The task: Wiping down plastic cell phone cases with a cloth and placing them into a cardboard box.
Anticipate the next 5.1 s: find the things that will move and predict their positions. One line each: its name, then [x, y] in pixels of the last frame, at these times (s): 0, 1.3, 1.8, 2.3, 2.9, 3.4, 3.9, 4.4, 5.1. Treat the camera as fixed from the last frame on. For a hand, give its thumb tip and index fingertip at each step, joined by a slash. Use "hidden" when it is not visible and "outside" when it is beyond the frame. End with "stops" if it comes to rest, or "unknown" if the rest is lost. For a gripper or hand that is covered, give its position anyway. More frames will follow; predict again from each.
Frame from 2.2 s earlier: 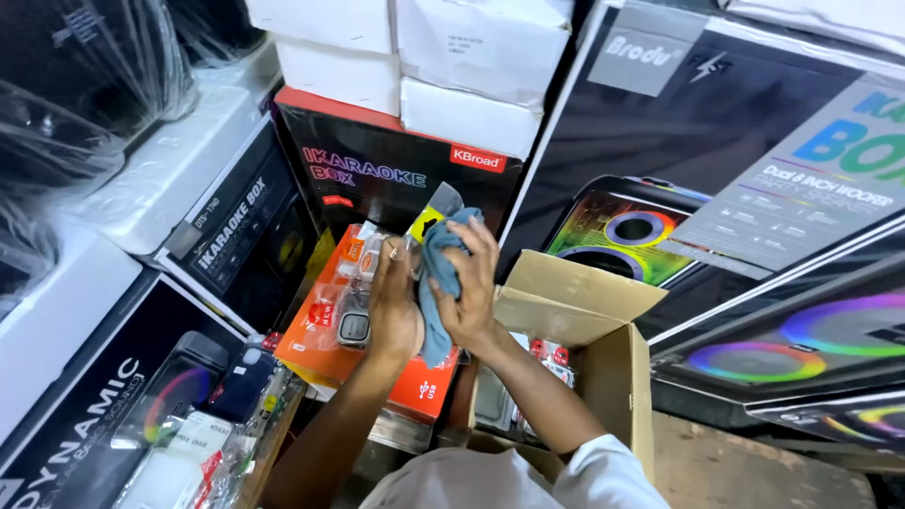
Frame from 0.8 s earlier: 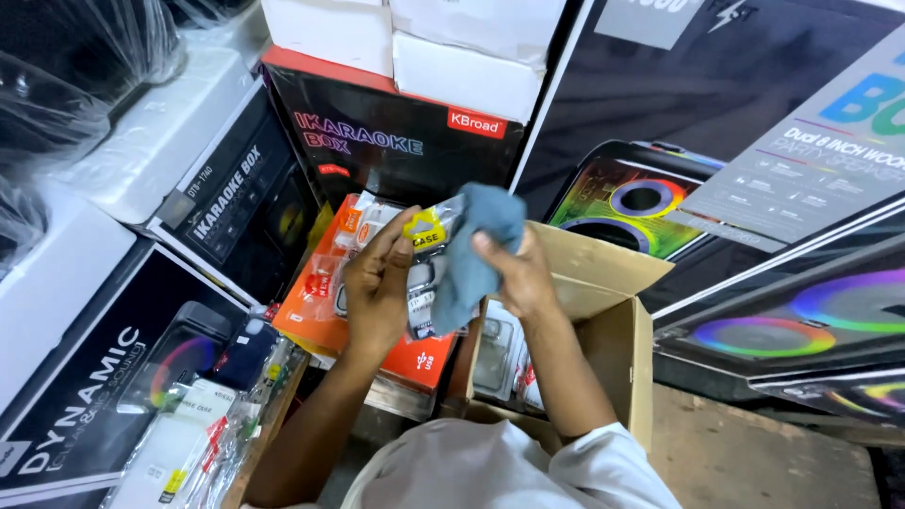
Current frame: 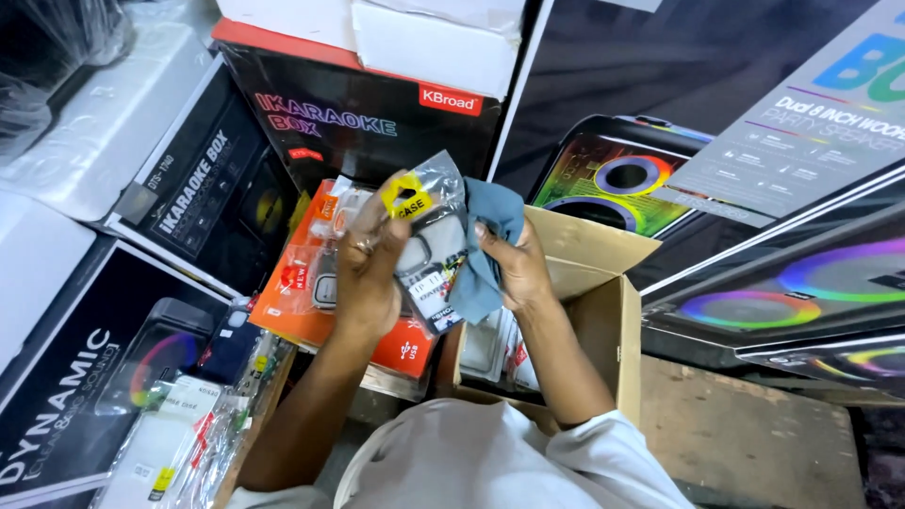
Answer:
blue-grey cloth: [485, 243] [426, 271] [421, 253] [446, 279] [443, 297] [439, 316] [452, 321] [477, 316] [454, 307]
packaged phone case with yellow tag: [431, 247] [437, 245] [440, 267] [406, 254] [380, 241] [390, 246] [400, 251] [388, 259] [404, 215]
left hand: [398, 222]/[411, 189] [385, 209]/[454, 208] [372, 230]/[432, 225] [357, 207]/[422, 195] [305, 193]/[373, 172] [313, 190]/[385, 171] [332, 195]/[403, 184] [319, 206]/[398, 192] [364, 233]/[351, 211]
right hand: [472, 236]/[483, 204] [423, 290]/[410, 262] [418, 278]/[403, 246] [439, 285]/[420, 258] [435, 330]/[418, 310] [436, 344]/[414, 333] [440, 349]/[423, 341] [460, 344]/[452, 335] [468, 283]/[482, 263]

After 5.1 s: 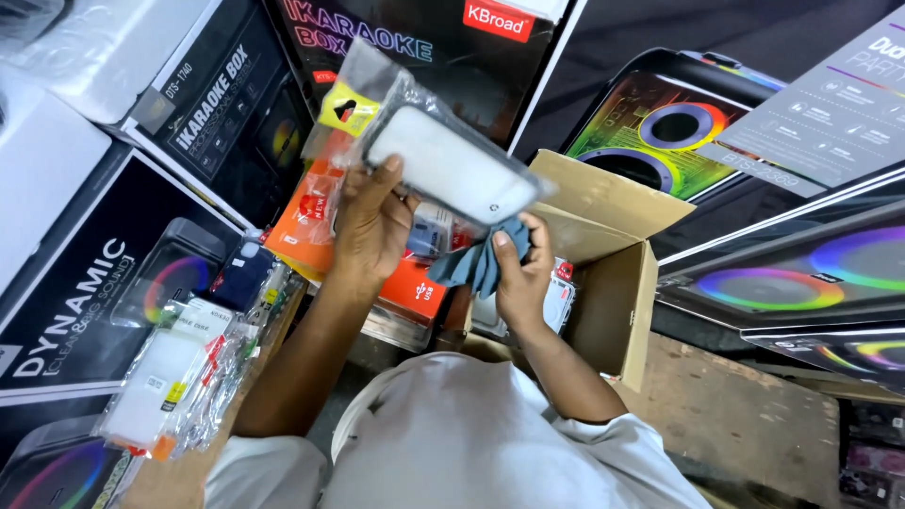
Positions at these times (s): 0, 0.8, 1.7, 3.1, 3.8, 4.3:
blue-grey cloth: [481, 257] [480, 224] [474, 186] [472, 209] [503, 224] [470, 214]
packaged phone case with yellow tag: [438, 153] [420, 168] [460, 226] [450, 205] [457, 262] [431, 253]
left hand: [394, 167]/[381, 142] [367, 166]/[397, 147] [396, 187]/[461, 181] [404, 175]/[448, 191] [423, 203]/[422, 199] [401, 207]/[400, 198]
right hand: [499, 234]/[515, 215] [470, 239]/[465, 220] [465, 189]/[461, 166] [424, 240]/[412, 216] [490, 235]/[487, 220] [454, 229]/[452, 219]

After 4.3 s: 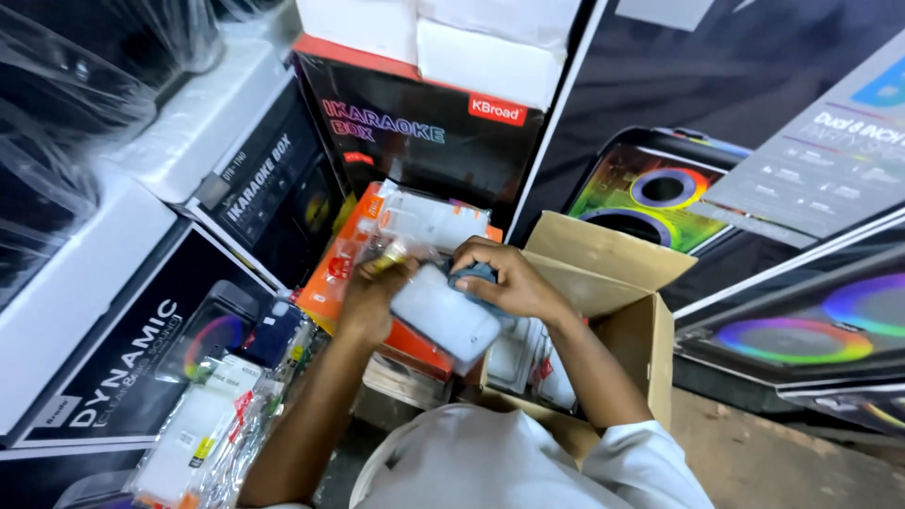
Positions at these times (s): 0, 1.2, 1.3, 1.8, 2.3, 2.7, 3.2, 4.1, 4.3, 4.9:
blue-grey cloth: [474, 274] [385, 254] [385, 220] [432, 239] [432, 239] [432, 239] [432, 239] [432, 239] [432, 239] [382, 288]
packaged phone case with yellow tag: [438, 308] [377, 342] [379, 345] [406, 356] [482, 321] [590, 373] [587, 361] [559, 337] stops
packaged grey phone case with red tag: [365, 269] [365, 269] [365, 269] [365, 269] [365, 269] [365, 269] [365, 269] [365, 269] [365, 269] [406, 287]
left hand: [412, 268]/[411, 260] [322, 301]/[319, 302] [323, 303]/[320, 304] [359, 302]/[364, 301] [433, 305]/[463, 286] [572, 395]/[589, 378] [571, 384]/[587, 369] [420, 292]/[395, 281] [367, 294]/[360, 287] [376, 274]/[395, 269]
right hand: [458, 284]/[456, 275] [355, 258]/[352, 245] [363, 227]/[361, 207] [415, 307]/[412, 277] [500, 378]/[498, 334] [604, 375]/[614, 349] [600, 358]/[613, 341] [509, 281]/[501, 268] [426, 258]/[445, 198] [375, 302]/[373, 288]

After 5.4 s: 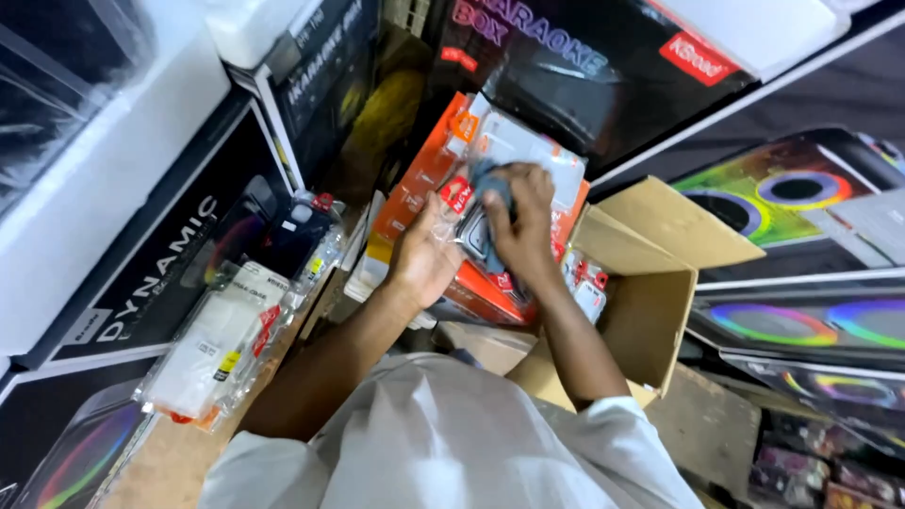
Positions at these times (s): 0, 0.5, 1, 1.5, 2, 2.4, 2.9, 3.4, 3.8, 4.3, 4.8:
blue-grey cloth: [488, 198] [497, 207] [527, 231] [552, 230] [522, 238] [439, 264] [454, 263] [464, 260] [512, 250] [542, 240] [488, 233]
packaged grey phone case with red tag: [484, 238] [486, 228] [487, 242] [491, 235] [471, 249] [454, 230] [459, 228] [470, 229] [486, 264] [469, 269] [471, 289]
left hand: [430, 187]/[469, 176] [439, 173]/[478, 157] [425, 154]/[475, 153] [474, 230]/[476, 192] [418, 216]/[469, 211] [399, 216]/[449, 220] [409, 212]/[460, 211] [424, 217]/[477, 220] [490, 247]/[473, 199] [470, 282]/[458, 237] [440, 258]/[462, 232]
right hand: [486, 194]/[483, 178] [494, 207]/[491, 194] [515, 222]/[530, 204] [546, 216]/[558, 206] [518, 223]/[540, 204] [416, 321]/[420, 266] [439, 299]/[439, 258] [455, 294]/[455, 250] [489, 262]/[513, 210] [524, 240]/[568, 208] [475, 265]/[472, 227]

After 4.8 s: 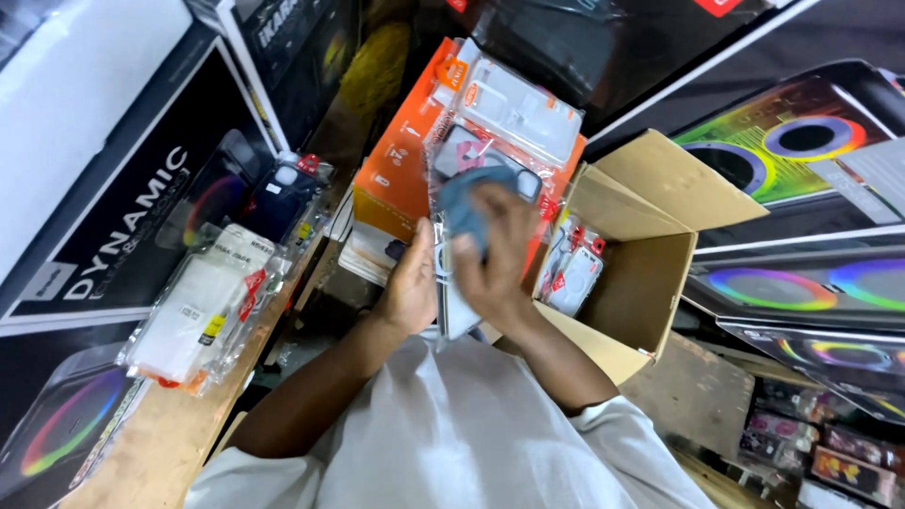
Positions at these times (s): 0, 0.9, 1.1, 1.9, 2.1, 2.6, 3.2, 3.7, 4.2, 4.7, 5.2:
blue-grey cloth: [474, 202] [433, 271] [461, 225] [464, 201] [485, 178] [510, 196] [459, 208] [447, 252] [545, 257] [497, 198] [449, 128]
packaged grey phone case with red tag: [458, 262] [450, 236] [449, 276] [452, 274] [449, 271] [452, 264] [456, 276] [455, 249] [455, 225] [481, 175] [473, 177]
left hand: [424, 228]/[449, 201] [380, 189]/[468, 207] [389, 217]/[443, 212] [422, 213]/[465, 205] [439, 227]/[453, 219] [425, 203]/[454, 203] [413, 189]/[462, 199] [423, 165]/[479, 188] [430, 129]/[438, 147] [418, 138]/[443, 135] [388, 147]/[426, 130]
right hand: [458, 237]/[457, 196] [433, 321]/[414, 280] [455, 263]/[448, 223] [459, 219]/[461, 194] [481, 189]/[482, 173] [504, 199]/[501, 186] [459, 231]/[455, 204] [454, 276]/[443, 249] [547, 244]/[539, 227] [486, 214]/[493, 195] [453, 133]/[450, 125]

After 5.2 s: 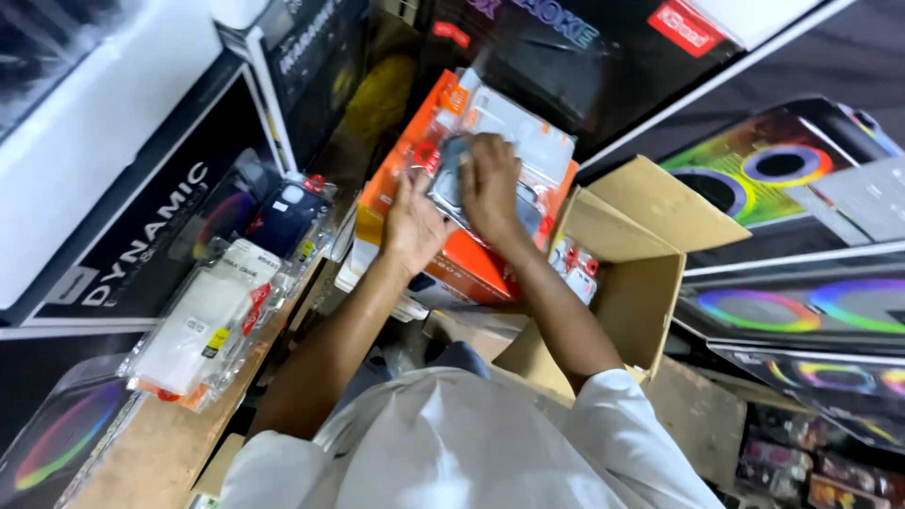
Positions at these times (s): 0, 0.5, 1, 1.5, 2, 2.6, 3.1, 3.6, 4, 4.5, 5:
blue-grey cloth: [457, 153] [463, 155] [448, 169] [521, 211] [482, 195] [484, 191] [484, 193] [520, 249] [509, 226] stops
packaged grey phone case with red tag: [478, 198] [494, 204] [496, 200] [488, 205] [476, 199] [478, 196] [477, 207] [443, 140] [438, 173] [622, 285] [575, 279]
left hand: [398, 172]/[434, 156] [413, 174]/[449, 160] [418, 169]/[447, 169] [453, 192]/[448, 176] [446, 188]/[439, 170] [453, 183]/[446, 162] [447, 193]/[442, 176] [393, 157]/[387, 135] [388, 154]/[402, 133] [632, 273]/[622, 230] [551, 283]/[552, 253]
right hand: [460, 157]/[457, 150] [458, 159]/[459, 149] [446, 187]/[445, 170] [524, 215]/[527, 201] [482, 195]/[484, 183] [489, 190]/[495, 177] [485, 196]/[485, 177] [526, 271]/[530, 253] [544, 238]/[530, 203] [624, 321]/[629, 297] [579, 307]/[596, 292]

